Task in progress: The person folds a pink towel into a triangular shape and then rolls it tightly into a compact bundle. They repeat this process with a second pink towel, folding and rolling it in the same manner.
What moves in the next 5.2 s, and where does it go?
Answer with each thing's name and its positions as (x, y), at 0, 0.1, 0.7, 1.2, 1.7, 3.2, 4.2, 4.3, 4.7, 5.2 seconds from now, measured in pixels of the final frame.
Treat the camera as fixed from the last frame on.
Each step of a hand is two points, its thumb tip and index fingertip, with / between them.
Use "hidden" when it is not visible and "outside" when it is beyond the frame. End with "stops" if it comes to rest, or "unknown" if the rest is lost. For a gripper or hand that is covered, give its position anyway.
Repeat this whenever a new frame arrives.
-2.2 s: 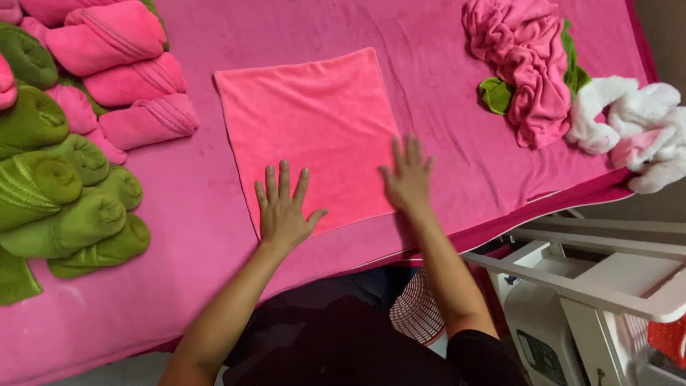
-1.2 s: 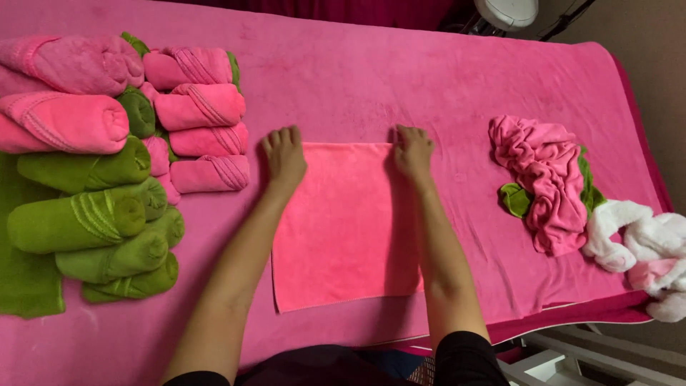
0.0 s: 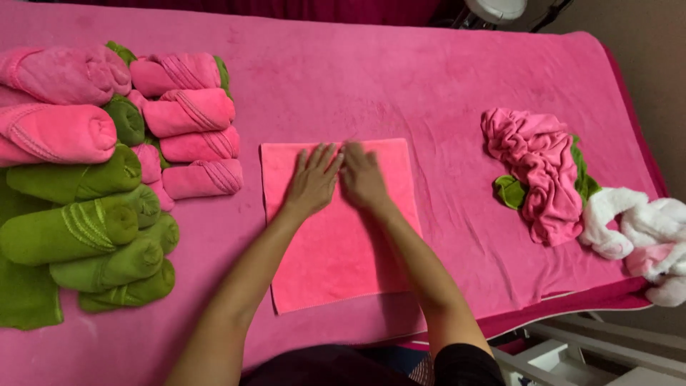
coral pink square towel: (340, 221) (340, 221) (340, 221) (340, 221) (340, 221) (340, 220) (356, 210) (359, 199) (371, 190) (367, 186)
left hand: (336, 178)/(343, 155) (336, 176)/(336, 153) (321, 227)/(301, 195) (331, 253)/(323, 220) (322, 254)/(308, 225) (265, 295)/(280, 276) (290, 201)/(294, 188) (291, 186)/(291, 179) (282, 157)/(282, 158) (282, 141)/(277, 147)
right hand: (341, 168)/(339, 146) (337, 172)/(339, 149) (345, 213)/(360, 186) (328, 241)/(344, 212) (369, 237)/(383, 216) (286, 310)/(277, 291) (380, 186)/(383, 192) (393, 167)/(396, 172) (406, 147)/(407, 150) (406, 142)/(410, 145)

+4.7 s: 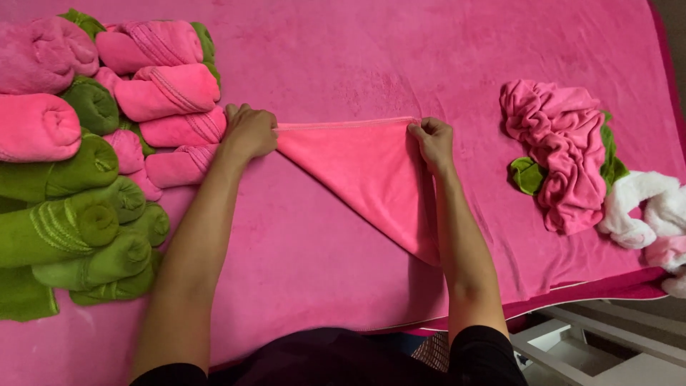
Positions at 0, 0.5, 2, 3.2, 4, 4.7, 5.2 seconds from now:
left hand: (274, 138)/(275, 137) (273, 119)/(268, 125) (315, 138)/(308, 111) (373, 205)/(380, 178) (349, 181)/(350, 164) (368, 159)/(359, 143) (366, 174)/(368, 150)
right hand: (410, 126)/(411, 129) (411, 119)/(415, 123) (406, 134)/(418, 113) (405, 139)/(399, 107) (403, 137)/(403, 124) (401, 180)/(394, 157) (413, 177)/(405, 176)

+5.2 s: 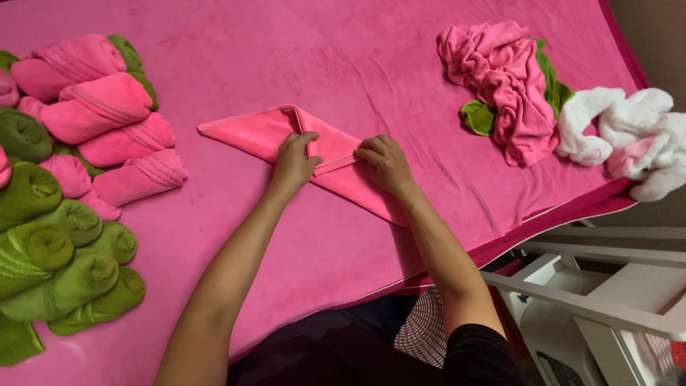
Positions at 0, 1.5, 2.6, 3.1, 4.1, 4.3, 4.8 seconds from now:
left hand: (320, 160)/(317, 136) (341, 194)/(339, 158) (341, 162)/(322, 118) (286, 138)/(283, 107) (325, 156)/(312, 109) (324, 152)/(318, 109) (267, 131)/(236, 91)
right hand: (364, 152)/(355, 153) (385, 212)/(403, 214) (379, 179)/(392, 156) (310, 167)/(323, 133) (357, 211)/(379, 177) (370, 196)/(383, 168) (362, 192)/(379, 163)

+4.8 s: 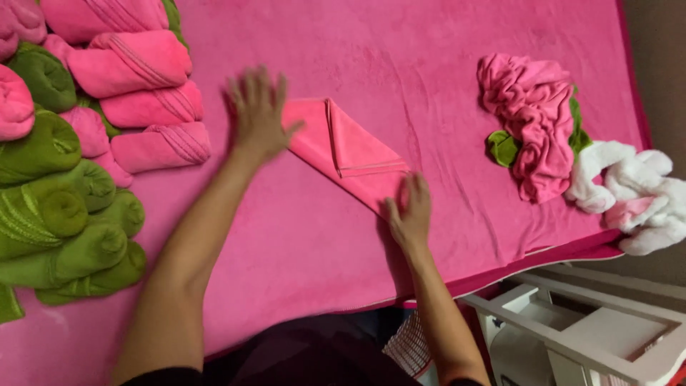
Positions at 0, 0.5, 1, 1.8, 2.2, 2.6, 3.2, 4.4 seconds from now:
coral pink square towel: (343, 150) (350, 154) (358, 215) (307, 178) (309, 172) stops
left hand: (306, 120)/(280, 71) (351, 208)/(358, 158) (339, 232)/(356, 214) (306, 220)/(283, 198) (293, 209)/(295, 201) (313, 121)/(315, 89) (321, 236)/(317, 193) (306, 268)/(318, 260)
right hand: (387, 199)/(410, 174) (402, 213)/(408, 217) (446, 265)/(444, 223) (293, 175)/(297, 147) (289, 207)/(306, 166) (292, 208)/(309, 167) (343, 226)/(343, 209) (342, 248)/(332, 240)

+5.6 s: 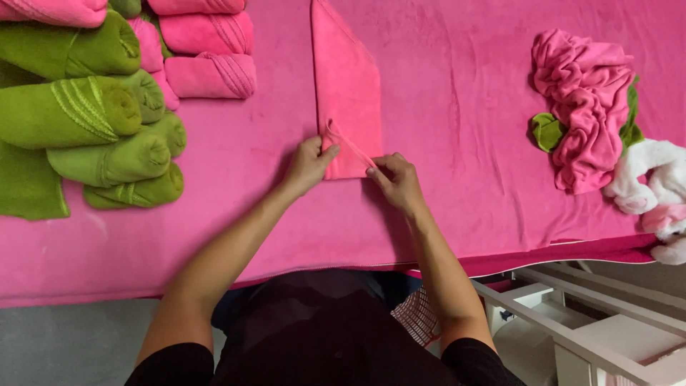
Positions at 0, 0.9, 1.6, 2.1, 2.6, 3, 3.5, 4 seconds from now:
left hand: (336, 145)/(331, 154) (335, 156)/(332, 109) (337, 131)/(334, 125) (331, 114)/(323, 105) (335, 166)/(342, 136) (339, 168)/(346, 140) (338, 172)/(351, 141) (342, 171)/(340, 143)
right hand: (367, 170)/(368, 162) (361, 165)/(367, 166) (363, 167)/(370, 169) (372, 166)/(380, 163) (338, 193)/(350, 160) (360, 183)/(363, 158) (380, 179)/(380, 169) (356, 186)/(359, 175)

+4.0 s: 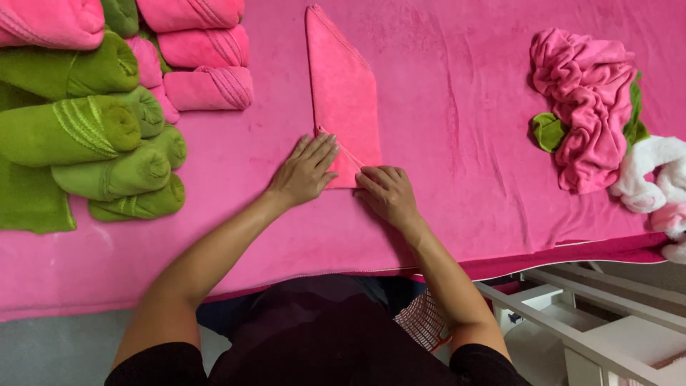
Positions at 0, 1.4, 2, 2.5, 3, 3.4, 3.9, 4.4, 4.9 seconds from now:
coral pink square towel: (346, 109) (345, 105) (345, 105) (344, 105) (345, 102) (343, 99) (340, 94) (339, 88) (338, 78)
left hand: (340, 174)/(338, 147) (338, 173)/(327, 167) (333, 167)/(343, 158) (336, 162)/(338, 154) (336, 160)/(336, 146) (335, 163)/(337, 137) (326, 142)/(334, 129) (330, 138)/(334, 115) (327, 126)/(331, 107)
right hand: (355, 189)/(357, 178) (358, 179)/(363, 168) (358, 174)/(351, 170) (339, 167)/(341, 157) (342, 170)/(339, 159) (335, 161)/(334, 148) (329, 157)/(331, 139) (333, 141)/(330, 124) (329, 132)/(330, 114)

